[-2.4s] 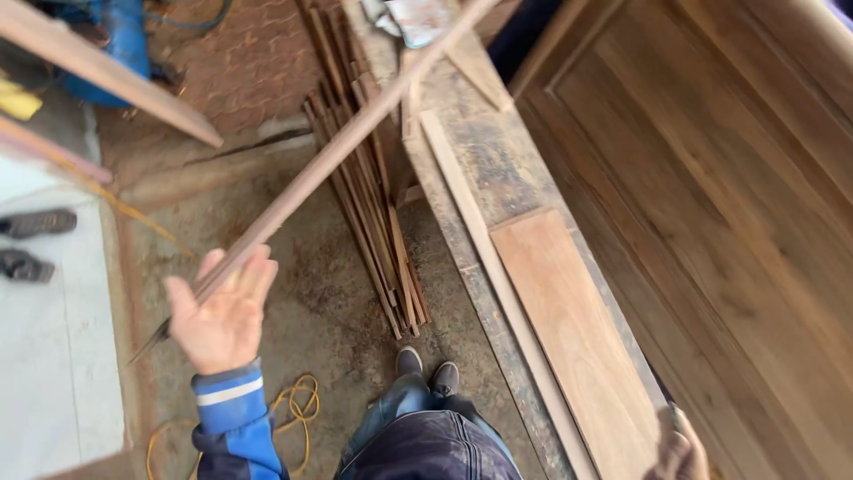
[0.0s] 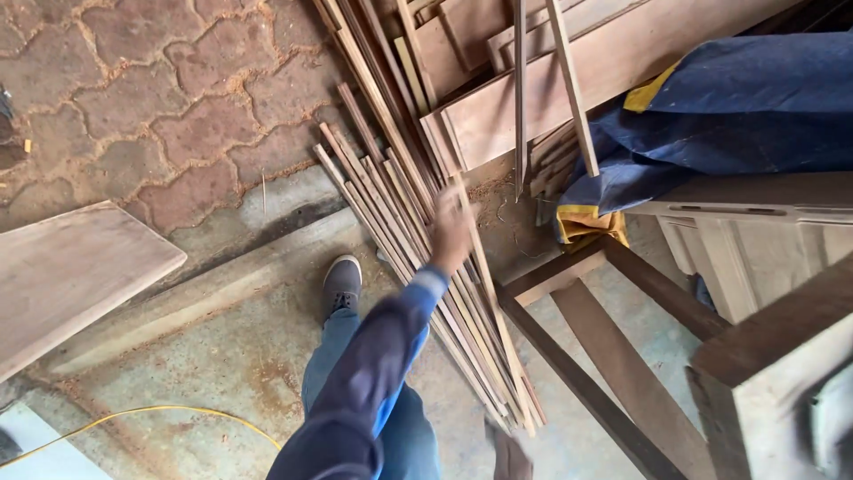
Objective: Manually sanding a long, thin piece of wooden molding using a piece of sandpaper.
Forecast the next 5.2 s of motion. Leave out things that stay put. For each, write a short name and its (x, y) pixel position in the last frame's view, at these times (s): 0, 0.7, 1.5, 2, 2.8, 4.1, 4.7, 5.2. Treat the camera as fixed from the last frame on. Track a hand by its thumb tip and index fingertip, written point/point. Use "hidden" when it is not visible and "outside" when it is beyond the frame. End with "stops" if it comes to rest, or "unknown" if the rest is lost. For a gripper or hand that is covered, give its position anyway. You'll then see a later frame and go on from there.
long grooved wooden molding: hidden (428, 221) (436, 244) outside outside outside outside outside
worn gray piece of sandpaper: (497, 435) (477, 320) hidden hidden hidden outside outside outside
left hand: (461, 220)/(456, 195) (451, 431)/(455, 434) (367, 379)/(372, 365) (375, 403)/(415, 412) outside outside outside outside
right hand: (491, 438)/(478, 423) (481, 311)/(482, 311) outside outside outside outside outside outside

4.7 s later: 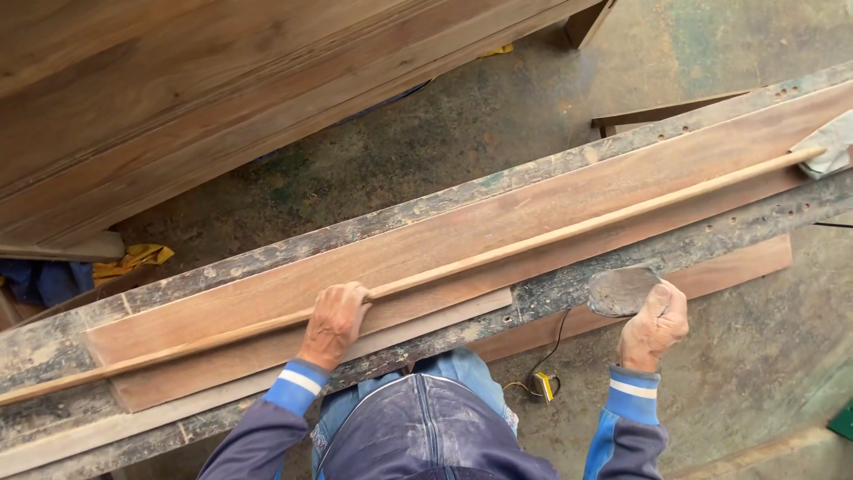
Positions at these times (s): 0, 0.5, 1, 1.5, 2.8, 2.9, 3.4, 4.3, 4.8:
long grooved wooden molding: (373, 293) (376, 289) (388, 295) (367, 300) (371, 311) (370, 305) (365, 317) (353, 316) (344, 309)
worn gray piece of sandpaper: (622, 291) (598, 244) (607, 228) (642, 216) (599, 232) (528, 243) (546, 250) (569, 254) (538, 251)
left hand: (367, 305)/(363, 288) (369, 299)/(366, 281) (358, 311)/(355, 296) (335, 301)/(331, 292) (348, 326)/(338, 305) (349, 325)/(339, 305) (345, 329)/(334, 314) (365, 320)/(352, 307) (354, 317)/(338, 310)
right hand: (659, 284)/(654, 281) (562, 245)/(560, 231) (564, 246)/(561, 236) (608, 221)/(597, 212) (555, 244)/(551, 228) (511, 266)/(506, 249) (585, 234)/(575, 225) (526, 270)/(525, 249) (496, 267)/(495, 245)

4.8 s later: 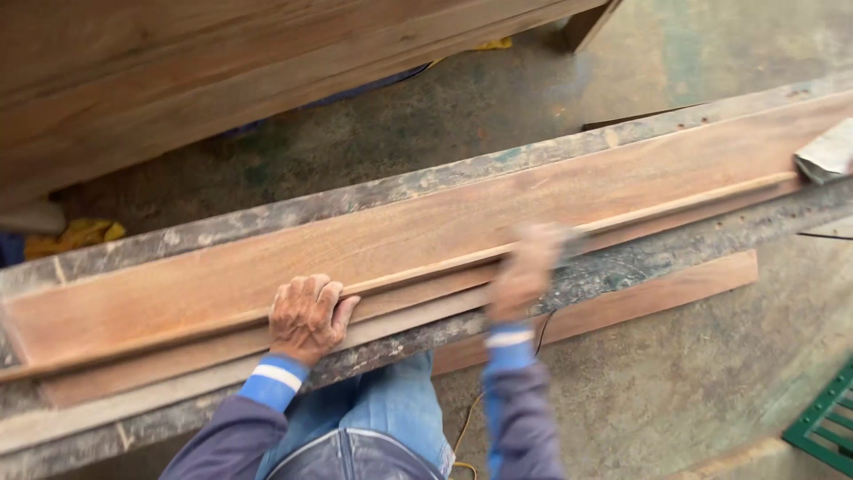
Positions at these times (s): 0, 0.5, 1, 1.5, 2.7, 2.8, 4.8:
worn gray piece of sandpaper: (561, 244) (561, 246) (585, 241) (512, 272) (534, 250) (584, 240) (792, 158)
right hand: (515, 257)/(515, 235) (527, 254)/(541, 232) (539, 250)/(527, 236) (462, 288)/(460, 276) (487, 255)/(479, 250) (526, 241)/(515, 238) (748, 162)/(751, 148)

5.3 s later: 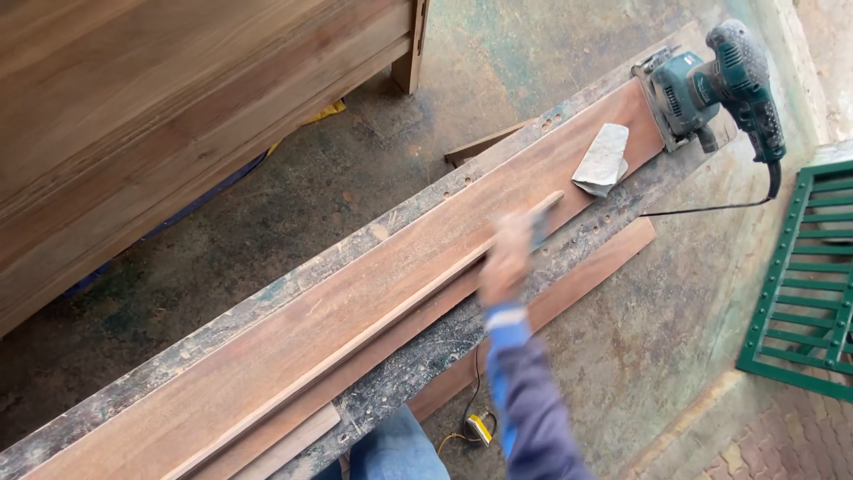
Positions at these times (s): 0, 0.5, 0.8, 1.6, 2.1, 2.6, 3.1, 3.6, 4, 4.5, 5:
long grooved wooden molding: hidden (193, 470) outside outside outside outside outside outside (218, 476) (224, 476) outside
worn gray piece of sandpaper: (532, 229) (498, 264) (423, 314) (342, 382) (277, 428) (416, 305) (547, 202) (538, 213) (549, 205) (537, 225) (573, 208)
right hand: (501, 245)/(493, 228) (452, 283)/(446, 267) (394, 342)/(387, 341) (308, 406)/(300, 385) (236, 451)/(231, 436) (380, 328)/(375, 309) (511, 217)/(503, 206) (506, 227)/(502, 211) (517, 229)/(502, 221) (507, 243)/(493, 238) (546, 220)/(531, 213)

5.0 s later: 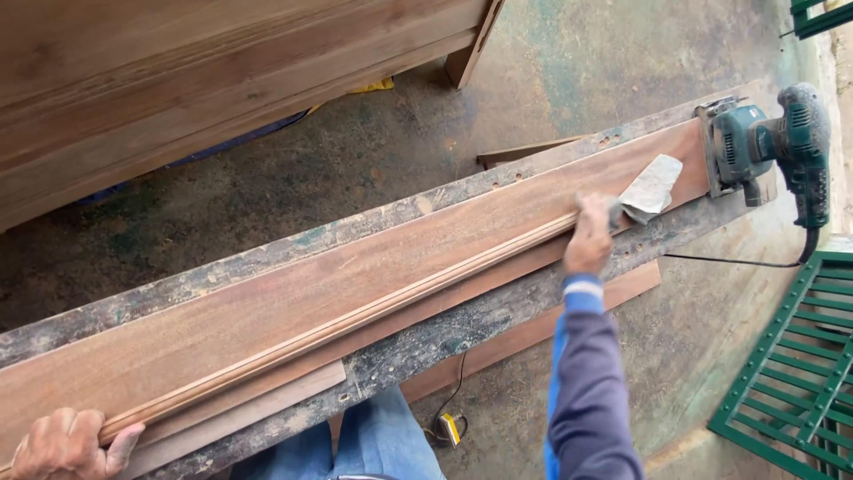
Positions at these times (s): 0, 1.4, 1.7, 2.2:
long grooved wooden molding: (180, 399) (110, 425) (91, 427) (90, 426)
worn gray piece of sandpaper: (608, 212) (198, 379) (356, 336) (302, 356)
left hand: (140, 429)/(94, 436) (139, 422)/(81, 432) (126, 428)/(67, 434) (123, 427)/(63, 436)
right hand: (578, 217)/(564, 208) (183, 422)/(177, 400) (315, 354)/(317, 337) (259, 365)/(255, 346)

